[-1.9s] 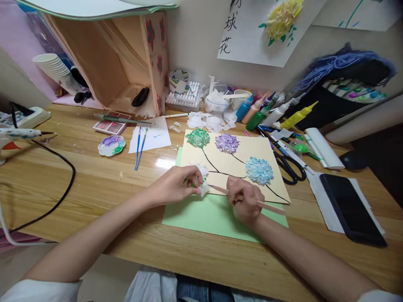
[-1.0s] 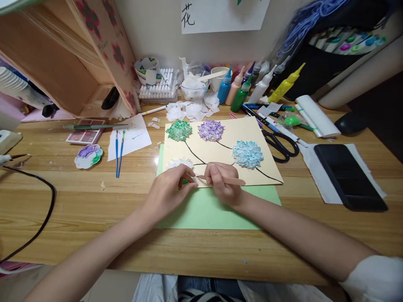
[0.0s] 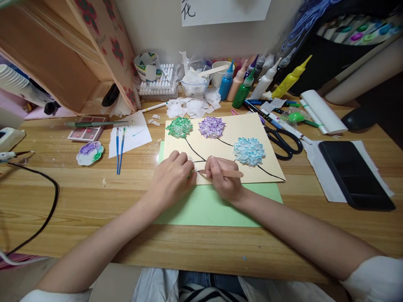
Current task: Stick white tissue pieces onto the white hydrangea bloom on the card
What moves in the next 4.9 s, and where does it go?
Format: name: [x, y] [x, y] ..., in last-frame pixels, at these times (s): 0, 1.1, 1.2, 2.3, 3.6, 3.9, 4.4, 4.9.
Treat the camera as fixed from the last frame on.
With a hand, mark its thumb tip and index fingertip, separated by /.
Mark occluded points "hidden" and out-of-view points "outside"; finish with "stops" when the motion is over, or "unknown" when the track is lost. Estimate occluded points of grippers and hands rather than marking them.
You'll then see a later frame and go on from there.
pointed wooden craft stick: [221, 173] [219, 173] [218, 173] [226, 167] [224, 164] [219, 164] stops
left hand: [194, 169]/[189, 172] [188, 165]/[186, 169] [188, 165]/[186, 169] [185, 168]/[186, 169] [187, 167]/[187, 167] [190, 173]/[185, 176] stops
right hand: [211, 159]/[209, 178] [209, 159]/[208, 178] [207, 160]/[208, 179] [219, 151]/[212, 172] [216, 148]/[211, 170] [209, 150]/[206, 170] stops

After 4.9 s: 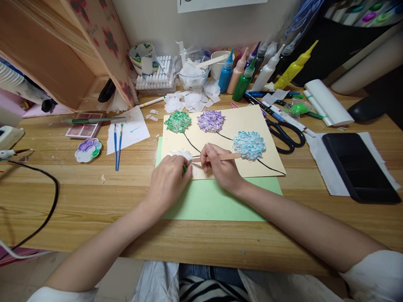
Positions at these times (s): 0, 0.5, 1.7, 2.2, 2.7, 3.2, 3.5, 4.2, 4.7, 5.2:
left hand: [187, 166]/[186, 169] [188, 168]/[184, 170] [187, 168]/[184, 172] [186, 159]/[179, 161] [157, 153]/[152, 156] [161, 159]/[154, 160] [161, 159]/[155, 161] [160, 159]/[155, 161] [164, 161]/[159, 164] [164, 161]/[160, 163]

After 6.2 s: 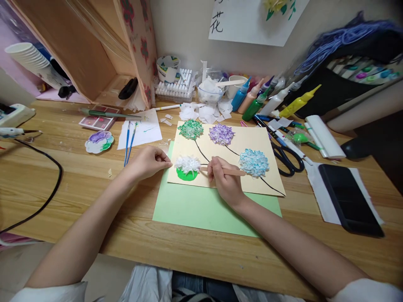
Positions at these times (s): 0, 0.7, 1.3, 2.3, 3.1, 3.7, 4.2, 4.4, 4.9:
pointed wooden craft stick: [222, 171] [230, 166] [229, 167] [230, 167] [236, 191] [231, 185] [224, 181] [223, 179] [224, 172]
small white tissue piece: hidden hidden hidden [185, 120] [198, 172] stops
left hand: [172, 164]/[168, 166] [168, 124]/[167, 132] [184, 110]/[184, 111] [182, 117]/[179, 123] [195, 171]/[196, 173] [196, 171]/[196, 174] [176, 154]/[178, 153] stops
right hand: [214, 158]/[210, 176] [230, 150]/[221, 170] [229, 149]/[221, 172] [230, 150]/[222, 170] [230, 176]/[220, 193] [221, 170]/[218, 189] [215, 167]/[212, 186] [213, 165]/[211, 183] [214, 159]/[210, 176]

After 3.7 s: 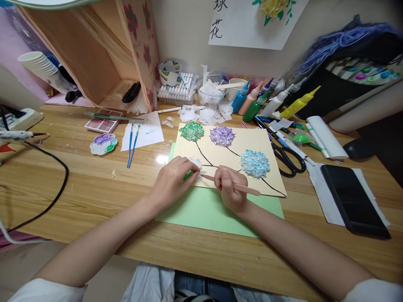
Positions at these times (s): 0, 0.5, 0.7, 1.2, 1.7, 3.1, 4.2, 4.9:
pointed wooden craft stick: [231, 185] [225, 181] [224, 179] [224, 172] [230, 183] [222, 164] [229, 164] [229, 170]
left hand: [197, 172]/[197, 174] [178, 155]/[179, 155] [176, 157]/[179, 155] [177, 156]/[178, 154] [178, 156]/[179, 154] [177, 156]/[178, 154] [199, 110]/[197, 113] [195, 164]/[187, 162]
right hand: [221, 170]/[218, 189] [215, 168]/[213, 186] [214, 166]/[212, 183] [215, 160]/[211, 177] [221, 168]/[217, 188] [213, 153]/[210, 171] [229, 147]/[220, 168] [227, 155]/[218, 175]

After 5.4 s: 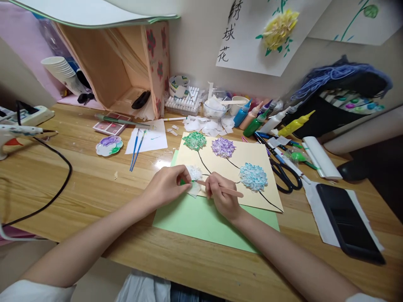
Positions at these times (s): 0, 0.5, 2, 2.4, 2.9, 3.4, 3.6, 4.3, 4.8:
pointed wooden craft stick: [220, 189] [216, 194] [219, 196] [215, 190] [223, 186] [231, 176] stops
left hand: [189, 185]/[188, 184] [189, 182]/[189, 180] [175, 165]/[178, 165] [176, 165]/[178, 165] [175, 165]/[177, 165] [170, 158]/[173, 159] [176, 143]/[178, 145] [190, 128]/[190, 129] [191, 129]/[192, 130]
right hand: [210, 175]/[208, 194] [206, 184]/[207, 202] [208, 183]/[209, 201] [203, 179]/[204, 195] [216, 171]/[211, 189] [232, 160]/[226, 179] stops

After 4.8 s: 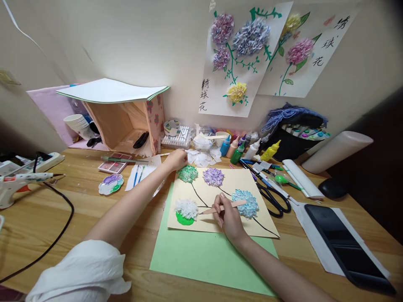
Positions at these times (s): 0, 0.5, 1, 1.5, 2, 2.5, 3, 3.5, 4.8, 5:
pointed wooden craft stick: [222, 207] [223, 207] [222, 207] [222, 207] [225, 209] [226, 221] [198, 232] [195, 217] [205, 209] [220, 179]
small white tissue piece: hidden hidden [185, 153] [171, 157] [163, 192] [180, 227] [180, 216] [177, 212] hidden hidden
left hand: [185, 162]/[186, 162] [187, 162]/[186, 161] [186, 153]/[184, 156] [169, 152]/[167, 155] [163, 184]/[159, 184] [178, 221]/[178, 209] [180, 212]/[179, 204] [172, 208]/[173, 199] [170, 209]/[172, 203] [169, 208]/[171, 202]
right hand: [221, 192]/[218, 211] [220, 192]/[217, 211] [221, 192]/[218, 211] [221, 192]/[218, 212] [224, 195]/[221, 215] [224, 207]/[219, 228] [182, 220]/[187, 233] [185, 208]/[190, 224] [191, 198]/[193, 215] [205, 173]/[202, 177]

